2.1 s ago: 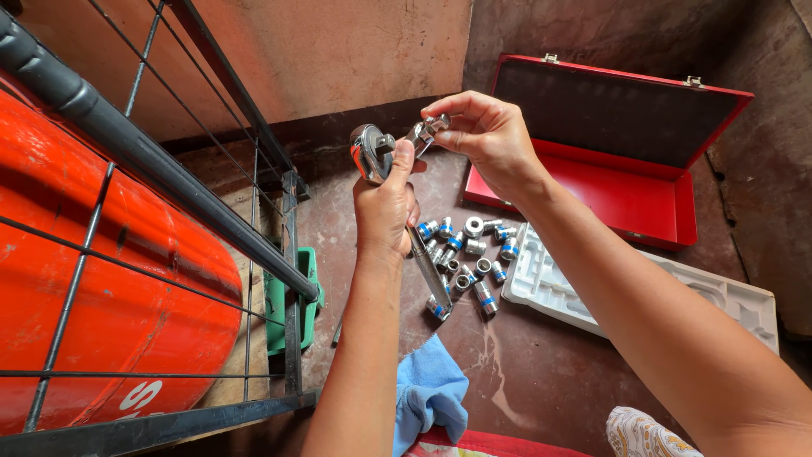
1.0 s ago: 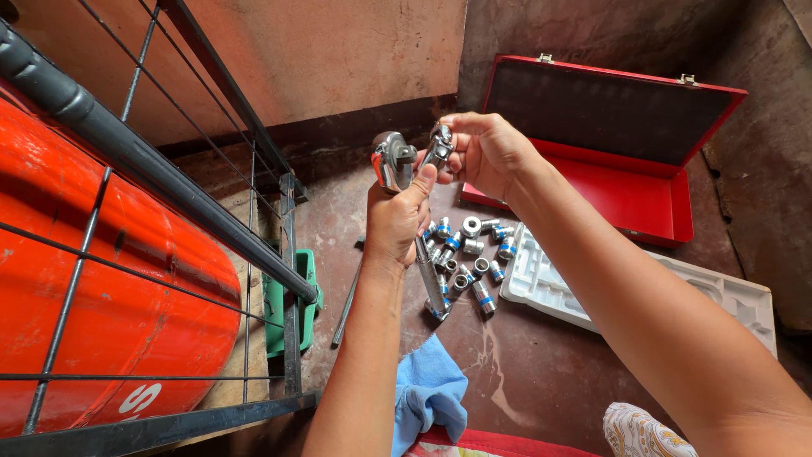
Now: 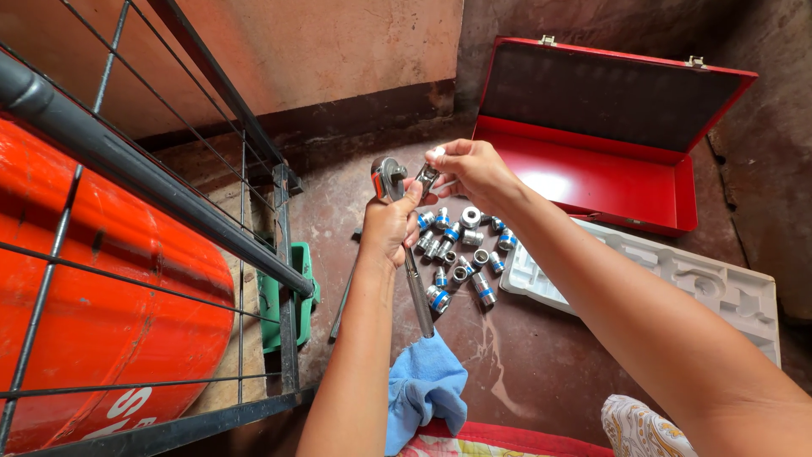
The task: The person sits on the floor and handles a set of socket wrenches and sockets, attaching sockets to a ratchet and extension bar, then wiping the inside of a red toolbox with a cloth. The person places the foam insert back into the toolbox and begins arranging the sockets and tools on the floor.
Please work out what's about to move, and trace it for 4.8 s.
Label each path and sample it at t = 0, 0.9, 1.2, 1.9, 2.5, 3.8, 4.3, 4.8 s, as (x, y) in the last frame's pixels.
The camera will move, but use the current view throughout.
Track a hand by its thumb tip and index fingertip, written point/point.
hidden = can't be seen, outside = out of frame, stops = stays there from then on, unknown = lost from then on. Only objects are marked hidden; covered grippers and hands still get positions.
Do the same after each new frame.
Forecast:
chrome ratchet wrench: (406, 249) (410, 256) (413, 258) (400, 288) hidden (415, 262) stops
chrome universal joint adapter: (428, 176) (498, 228) (500, 225) (513, 228) (532, 247) (491, 235) (477, 217) (439, 225)
left hand: (416, 181)/(422, 183) (411, 262)/(400, 235) (414, 267)/(408, 243) (424, 253)/(424, 218) (438, 244)/(436, 224) (505, 240)/(493, 218) (478, 224)/(472, 214) (443, 229)/(437, 225)
right hand: (429, 153)/(431, 155) (490, 216)/(489, 208) (490, 222)/(500, 209) (504, 215)/(502, 218) (520, 241)/(518, 232) (499, 222)/(498, 225) (491, 204)/(493, 213) (498, 208)/(499, 215)

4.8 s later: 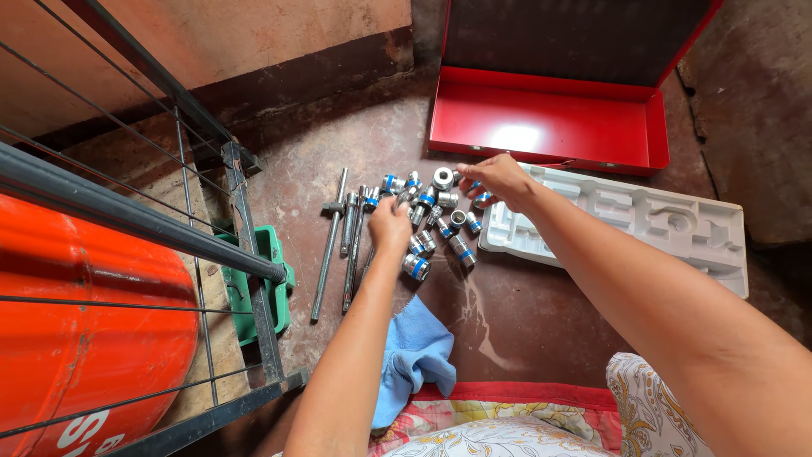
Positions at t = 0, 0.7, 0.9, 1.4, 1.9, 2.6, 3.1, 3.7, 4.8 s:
chrome universal joint adapter: (401, 202) (410, 219) (412, 224) (418, 235) stops
stained grey-blue rag: hidden hidden hidden hidden hidden outside outside (731, 300) (479, 96)
left hand: (407, 205)/(400, 201) (412, 217)/(402, 214) (450, 190)/(437, 194) (689, 214)/(675, 213) (755, 260)/(742, 250) outside outside (684, 237)/(671, 271) (464, 89)/(449, 76)
right hand: (460, 176)/(462, 183) (499, 150)/(496, 150) (516, 176)/(512, 154) (737, 275)/(735, 269) (792, 354)/(789, 347) outside outside (804, 295)/(758, 290) (673, 132)/(685, 138)

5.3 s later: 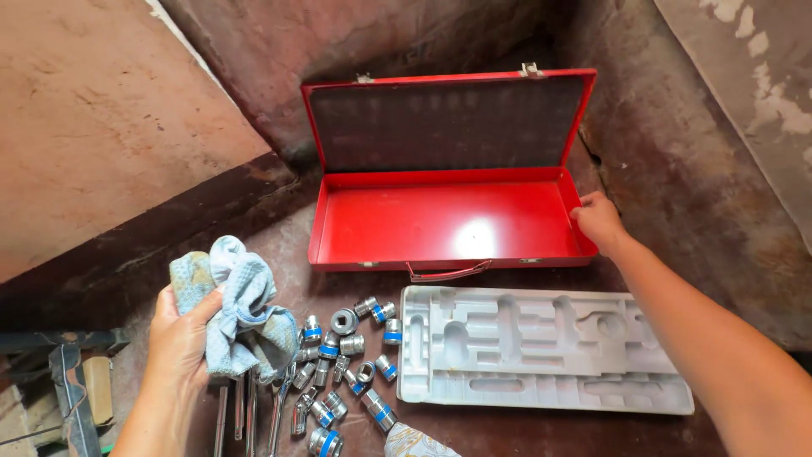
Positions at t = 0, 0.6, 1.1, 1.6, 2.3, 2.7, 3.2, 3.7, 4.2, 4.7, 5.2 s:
red metal toolbox: (447, 178) (462, 183) (439, 179) (422, 145) (424, 157) (431, 153) (444, 169) (468, 178) (462, 185) stops
white molded insert tray: (539, 349) (539, 349) (539, 349) (539, 349) (539, 349) (539, 349) (539, 349) (539, 349) (539, 349) (544, 345) (423, 345)
stained grey-blue rag: (239, 311) (225, 308) (465, 166) (464, 186) (531, 215) (507, 181) (369, 259) (540, 218) (175, 275) (195, 297) (195, 297)
left hand: (223, 288)/(200, 272) (194, 293)/(170, 278) (469, 180)/(452, 133) (480, 199)/(485, 168) (539, 248)/(559, 220) (512, 202)/(522, 165) (375, 271)/(366, 251) (542, 227)/(557, 203) (248, 248)/(217, 224) (409, 354)/(404, 353) (225, 362)/(220, 360)
right hand: (575, 211)/(577, 204) (618, 161)/(614, 152) (605, 149)/(602, 142) (613, 144)/(604, 136) (614, 151)/(607, 142) (616, 155)/(610, 143) (621, 154)/(616, 141) (633, 159)/(623, 147) (608, 186)/(600, 182) (599, 185)/(594, 183) (594, 200)/(596, 195)

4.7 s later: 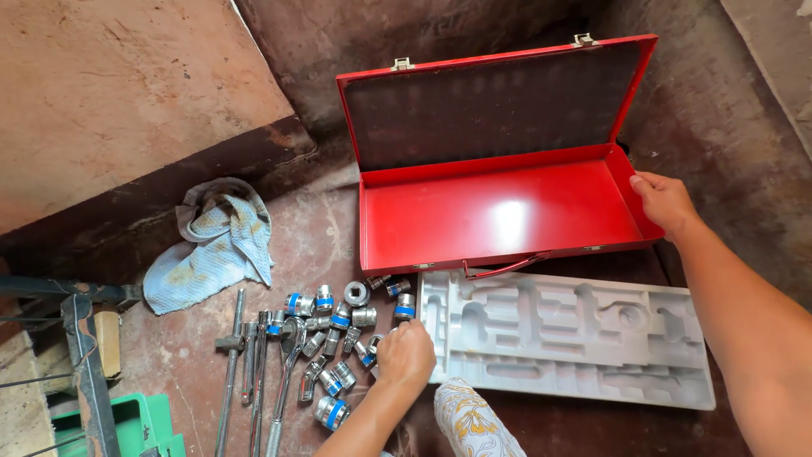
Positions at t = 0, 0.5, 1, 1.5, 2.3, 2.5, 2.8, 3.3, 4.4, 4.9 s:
red metal toolbox: (495, 163) (492, 166) (502, 178) (527, 178) stops
white molded insert tray: (562, 336) (447, 327) (235, 178) (209, 183) (312, 140) (442, 113) (522, 119) (541, 193) (515, 215) (520, 225)
left hand: (422, 335)/(416, 334) (239, 327)/(234, 325) (106, 279)/(97, 290) (55, 285)/(35, 284) (132, 233)/(119, 228) (264, 224)/(250, 211) (340, 230)/(331, 225) (377, 225)/(371, 215) (383, 247)/(368, 218) (385, 244)/(378, 223)
right hand: (633, 177)/(626, 175) (624, 194)/(626, 189) (596, 185)/(628, 159) (415, 161)/(413, 133) (490, 115)/(490, 107) (575, 121)/(577, 114) (661, 149)/(660, 143) (683, 193)/(683, 192) (648, 229)/(653, 215) (527, 271)/(527, 262)

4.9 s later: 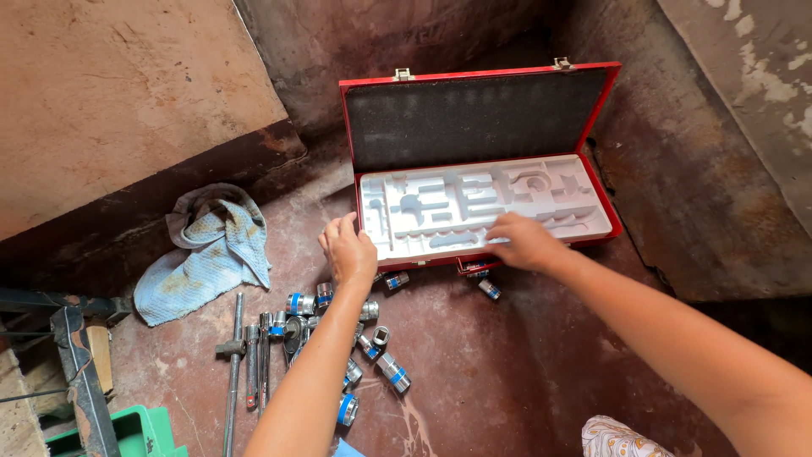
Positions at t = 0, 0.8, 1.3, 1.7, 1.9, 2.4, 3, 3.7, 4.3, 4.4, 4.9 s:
white molded insert tray: (482, 207) (501, 212) (506, 214) (504, 211) (516, 202) (392, 95) (516, 189) (506, 201) (502, 198) (503, 197) (489, 201)
left hand: (363, 234)/(355, 215) (338, 237)/(330, 223) (337, 240)/(329, 225) (343, 241)/(337, 228) (326, 230)/(322, 223) (348, 183)/(348, 140) (498, 209)/(516, 187) (489, 233)/(510, 209) (493, 235)/(512, 215) (497, 236)/(514, 217) (480, 247)/(488, 228)
right hand: (492, 246)/(491, 239) (495, 247)/(489, 245) (503, 251)/(496, 248) (504, 244)/(496, 239) (515, 211)/(503, 205) (493, 65)/(493, 51) (649, 202)/(624, 206) (631, 199)/(631, 202) (627, 212)/(633, 210) (624, 213)/(632, 211) (603, 214)/(607, 211)

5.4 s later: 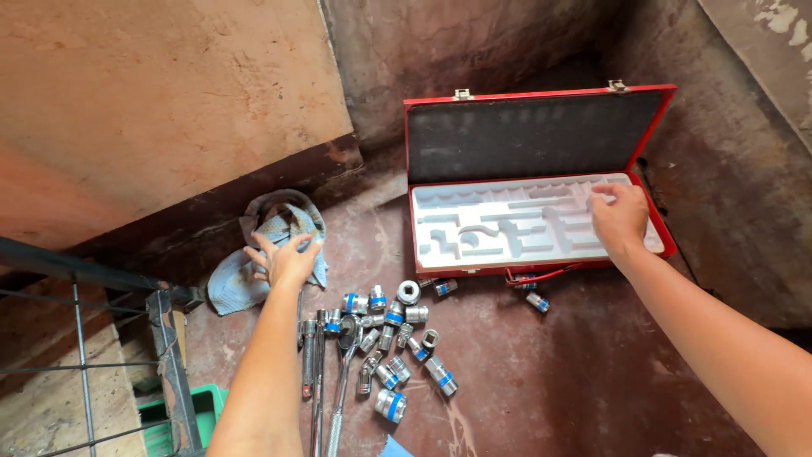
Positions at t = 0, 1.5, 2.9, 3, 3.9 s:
red metal toolbox: (533, 178) (533, 178) (533, 178) (530, 185) (483, 180)
stained grey-blue rag: (264, 254) (390, 164) (661, 223) (687, 243) (602, 226)
left hand: (321, 244)/(309, 236) (293, 176)/(309, 160) (450, 233)/(430, 213) (431, 239)/(410, 227) (380, 250)/(382, 230)
right hand: (595, 199)/(597, 192) (408, 143)/(389, 138) (678, 221)/(678, 202) (702, 239)/(691, 231) (621, 224)/(605, 216)

